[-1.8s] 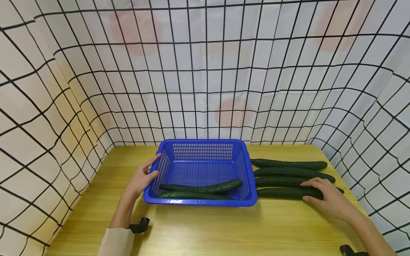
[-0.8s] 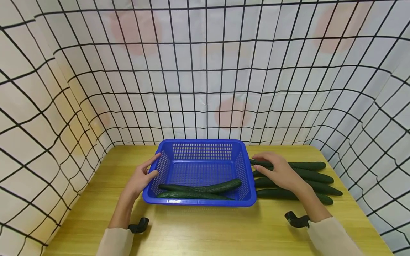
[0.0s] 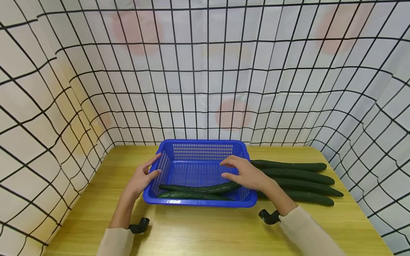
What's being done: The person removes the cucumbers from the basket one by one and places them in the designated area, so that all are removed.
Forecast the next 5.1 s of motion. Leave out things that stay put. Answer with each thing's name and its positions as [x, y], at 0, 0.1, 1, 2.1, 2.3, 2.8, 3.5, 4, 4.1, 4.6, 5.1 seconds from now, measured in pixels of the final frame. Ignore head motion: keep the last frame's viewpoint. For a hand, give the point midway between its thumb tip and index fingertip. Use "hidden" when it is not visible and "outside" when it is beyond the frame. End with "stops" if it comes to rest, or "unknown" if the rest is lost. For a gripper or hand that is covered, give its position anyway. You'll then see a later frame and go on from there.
long dark green cucumber: [202, 189] [202, 189] [201, 189] [200, 184] [200, 178] [198, 172] [222, 159] [247, 160] [252, 161] [277, 168] [297, 179]
right hand: [223, 170] [221, 170] [213, 188] [211, 182] [210, 178] [207, 173] [232, 160] [258, 161] [262, 162] [285, 167] [304, 180]

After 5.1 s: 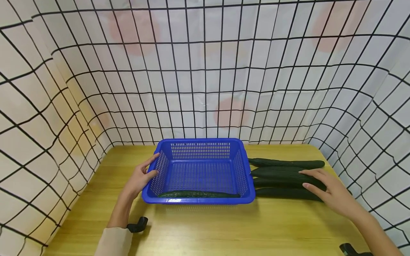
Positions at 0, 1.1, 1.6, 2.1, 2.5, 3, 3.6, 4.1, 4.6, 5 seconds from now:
long dark green cucumber: [294, 177] [299, 200] stops
right hand: [302, 177] [296, 200] [295, 201] [293, 190] [283, 179] [269, 171] [235, 172] [212, 175] [200, 181] [201, 189]

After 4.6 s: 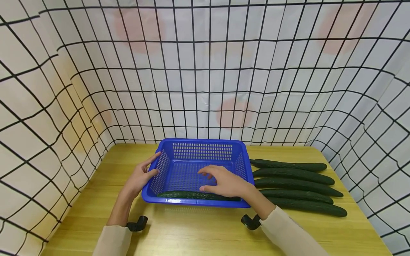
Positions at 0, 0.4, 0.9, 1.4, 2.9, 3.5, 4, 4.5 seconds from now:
long dark green cucumber: [199, 195] [199, 195] [199, 195] [198, 189] [235, 169] [261, 171] [285, 179] [301, 192]
right hand: [202, 181] [203, 189] [209, 197] [207, 188] [241, 169] [267, 171] [292, 179] [310, 192]

